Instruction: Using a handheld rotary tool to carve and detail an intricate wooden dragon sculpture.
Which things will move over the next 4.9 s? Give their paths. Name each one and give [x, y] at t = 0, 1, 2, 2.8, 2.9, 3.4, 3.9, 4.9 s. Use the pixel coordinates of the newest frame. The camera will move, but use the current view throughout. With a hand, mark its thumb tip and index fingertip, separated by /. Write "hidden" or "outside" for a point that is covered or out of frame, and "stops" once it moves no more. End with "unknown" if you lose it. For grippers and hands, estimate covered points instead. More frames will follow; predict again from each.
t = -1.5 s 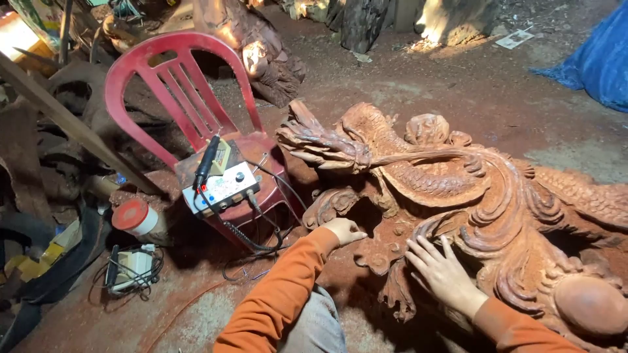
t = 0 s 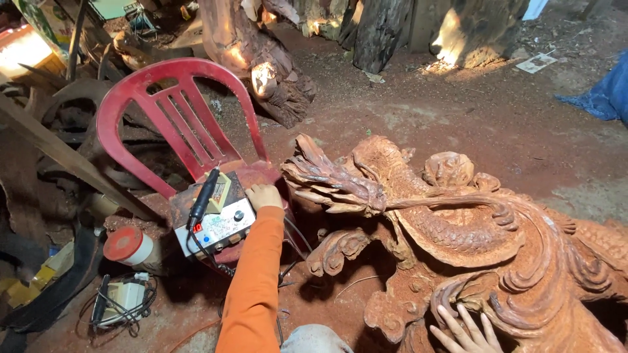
black rotary tool handpiece: [204, 195] [204, 195] [204, 195] [204, 195] [204, 195] [204, 195] [219, 180] outside
thin metal carving bit: hidden hidden hidden [386, 337] [400, 296] hidden hidden hidden
left hand: [270, 192]/[265, 192] [313, 277]/[308, 270] outside/[288, 351] outside outside/[291, 320] [269, 336]/[267, 314] [235, 173]/[209, 183] outside
right hand: [444, 341]/[432, 321] [440, 344]/[427, 311] outside/[377, 344] [404, 307]/[404, 301] [408, 292]/[410, 288] [412, 313]/[425, 323] outside outside/[390, 327]

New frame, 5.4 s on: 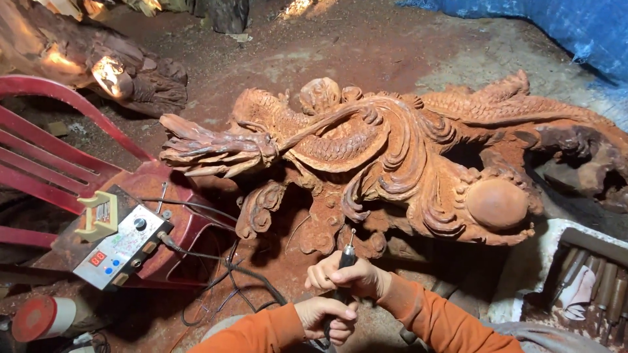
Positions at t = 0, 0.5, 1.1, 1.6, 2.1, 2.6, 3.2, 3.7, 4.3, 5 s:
black rotary tool handpiece: [344, 275] [314, 268] [272, 272] [263, 306] [272, 289] [256, 274] [270, 279] [289, 281] [286, 277] [289, 269]
small round-tipped burr bit: [352, 236] [335, 235] [327, 211] [296, 233] hidden hidden hidden hidden hidden hidden
left hand: [351, 313]/[342, 314] [336, 285]/[334, 293] [322, 270]/[307, 257] [287, 224]/[292, 222] [99, 202]/[102, 200] [211, 227]/[204, 206] [334, 287]/[331, 276] [338, 288]/[335, 273] [332, 284]/[327, 276] [331, 280]/[326, 272]
right hand: [336, 277]/[346, 283] [309, 264]/[317, 275] [306, 233]/[318, 243] [303, 258]/[306, 263] [305, 271]/[315, 276] [298, 251]/[306, 258] [357, 219]/[332, 214] [344, 236]/[341, 214] [337, 233]/[332, 217] [333, 226]/[319, 214]

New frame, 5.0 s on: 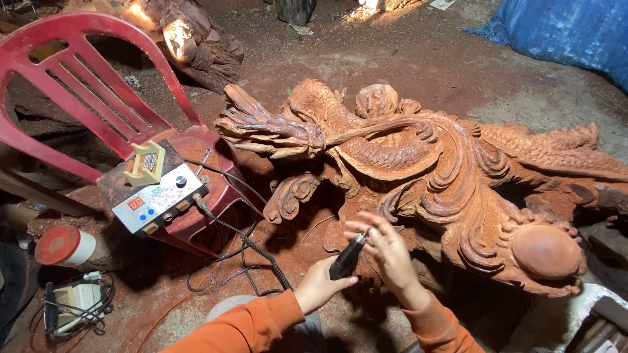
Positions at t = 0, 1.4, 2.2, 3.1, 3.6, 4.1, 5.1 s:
black rotary tool handpiece: [347, 257] [366, 279] [356, 292] [382, 272] [429, 276] [449, 272] [457, 269]
thin metal carving bit: [368, 231] [396, 235] [386, 246] [430, 250] [467, 258] [488, 260] [495, 259]
left hand: [352, 283]/[348, 274] [200, 186]/[192, 172] [188, 185]/[188, 177] [318, 216]/[321, 199] [419, 287]/[432, 258] [439, 285]/[452, 262] [448, 279]/[457, 257]
right hand: [371, 230]/[359, 215] [369, 258]/[363, 271] [356, 268]/[351, 279] [411, 252]/[393, 255] [450, 263]/[430, 257] [472, 266]/[446, 256] [479, 259]/[447, 250]

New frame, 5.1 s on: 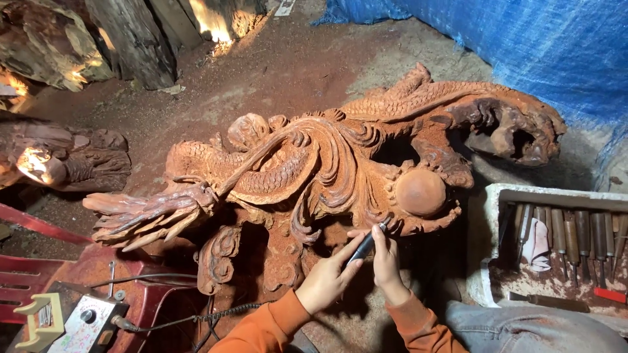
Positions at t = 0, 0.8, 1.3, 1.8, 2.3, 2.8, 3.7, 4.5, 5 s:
black rotary tool handpiece: [364, 246] [352, 242] [347, 243] [353, 246] [351, 247] [344, 247] [339, 249] [349, 245] [345, 244]
thin metal carving bit: [388, 220] [385, 222] [382, 227] [387, 227] [388, 230] [387, 232] [378, 238] [386, 235] [385, 232]
left hand: [357, 262]/[360, 236] [343, 259]/[350, 234] [339, 259]/[348, 233] [345, 263]/[353, 237] [343, 261]/[353, 237] [337, 262]/[348, 238] [329, 267]/[338, 242] [342, 261]/[347, 237] [341, 257]/[346, 237]
right hand: [377, 227]/[352, 233] [368, 228]/[348, 232] [366, 232]/[350, 237] [370, 233]/[351, 237] [368, 231]/[350, 229] [363, 232]/[348, 231] [363, 238]/[349, 239] [368, 236]/[356, 225] [363, 231]/[350, 238]

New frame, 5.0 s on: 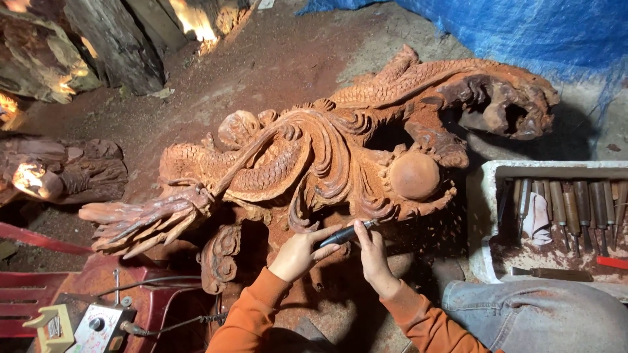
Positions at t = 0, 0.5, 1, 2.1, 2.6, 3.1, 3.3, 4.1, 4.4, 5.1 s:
black rotary tool handpiece: [341, 235] [335, 262] [321, 240] [319, 221] [312, 220] [310, 218] [310, 217] [312, 220] [316, 220] [319, 218]
thin metal carving bit: [380, 221] [351, 230] [318, 207] [340, 197] hidden hidden hidden hidden hidden hidden
left hand: [337, 249]/[340, 229] [333, 280]/[330, 242] [324, 257]/[312, 231] [315, 235]/[318, 213] [304, 232]/[310, 210] [301, 229]/[307, 207] [302, 229]/[307, 207] [303, 232]/[309, 210] [308, 233]/[312, 211] [314, 232]/[317, 209]
right hand: [358, 221]/[346, 229] [344, 240]/[333, 251] [315, 222]/[324, 240] [327, 205]/[320, 217] [322, 202]/[317, 215] [323, 203]/[317, 217] [322, 201]/[316, 216] [324, 207]/[317, 220] [325, 204]/[319, 218] [330, 202]/[322, 210]

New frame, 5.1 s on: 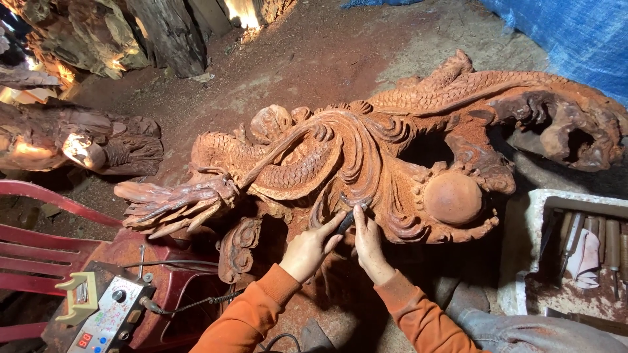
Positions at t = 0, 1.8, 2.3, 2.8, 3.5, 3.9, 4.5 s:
black rotary tool handpiece: [344, 223] [326, 266] [324, 268] [327, 270] [335, 265] [338, 259] [340, 241]
thin metal carving bit: hidden [337, 213] [333, 215] [335, 217] [347, 214] [353, 212] [354, 206]
right hand: [357, 208]/[347, 214] [337, 227]/[325, 249] [335, 228]/[322, 251] [338, 230]/[324, 251] [349, 226]/[334, 246] [356, 222]/[340, 240] [350, 219]/[341, 234]

